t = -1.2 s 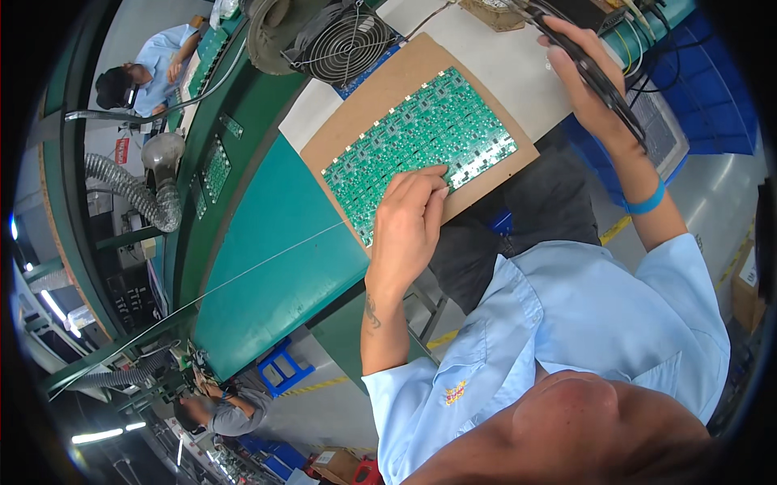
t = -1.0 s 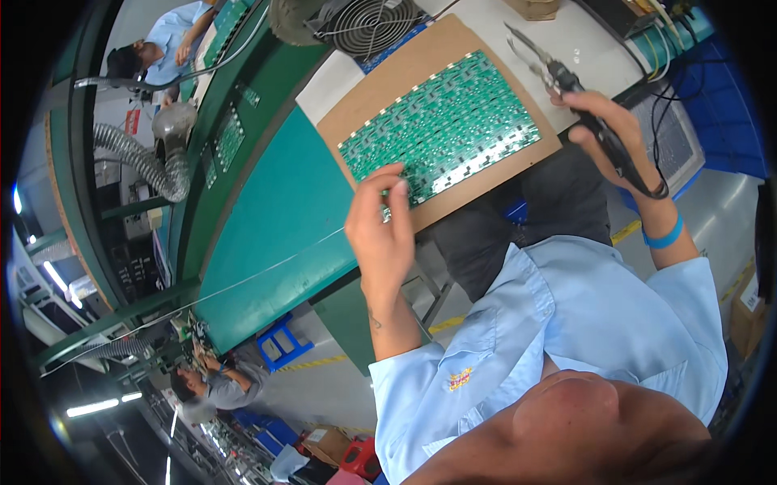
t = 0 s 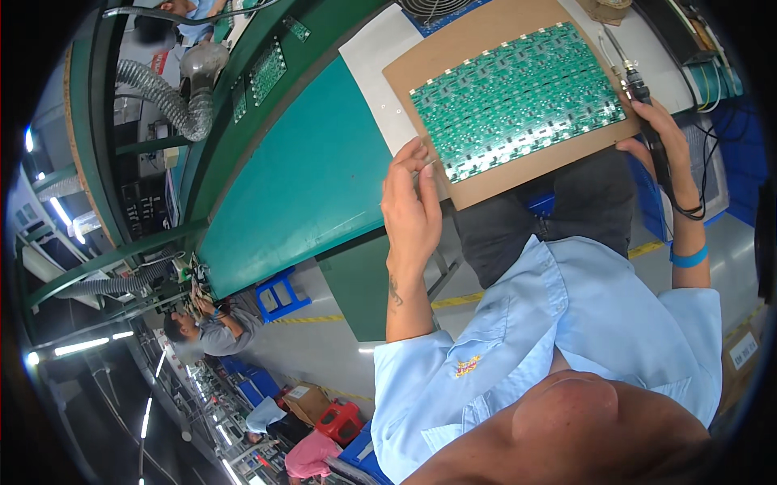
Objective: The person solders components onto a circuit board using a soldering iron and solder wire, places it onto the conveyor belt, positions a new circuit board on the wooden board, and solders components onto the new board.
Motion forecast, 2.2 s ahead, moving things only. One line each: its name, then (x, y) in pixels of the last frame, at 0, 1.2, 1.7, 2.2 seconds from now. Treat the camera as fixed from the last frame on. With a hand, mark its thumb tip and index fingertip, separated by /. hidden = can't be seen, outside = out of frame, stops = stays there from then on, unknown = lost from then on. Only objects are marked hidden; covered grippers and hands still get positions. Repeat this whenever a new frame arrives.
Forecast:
black soldering iron: (646, 115) (589, 189) (623, 197) (600, 243)
thin solder wire: hidden (242, 264) (328, 180) (321, 140)
left hand: (425, 167)/(425, 163) (534, 220)/(541, 216) (481, 170)/(484, 163) (488, 156)/(487, 153)
right hand: (618, 149)/(628, 103) (566, 217)/(568, 177) (606, 226)/(611, 181) (589, 260)/(586, 228)

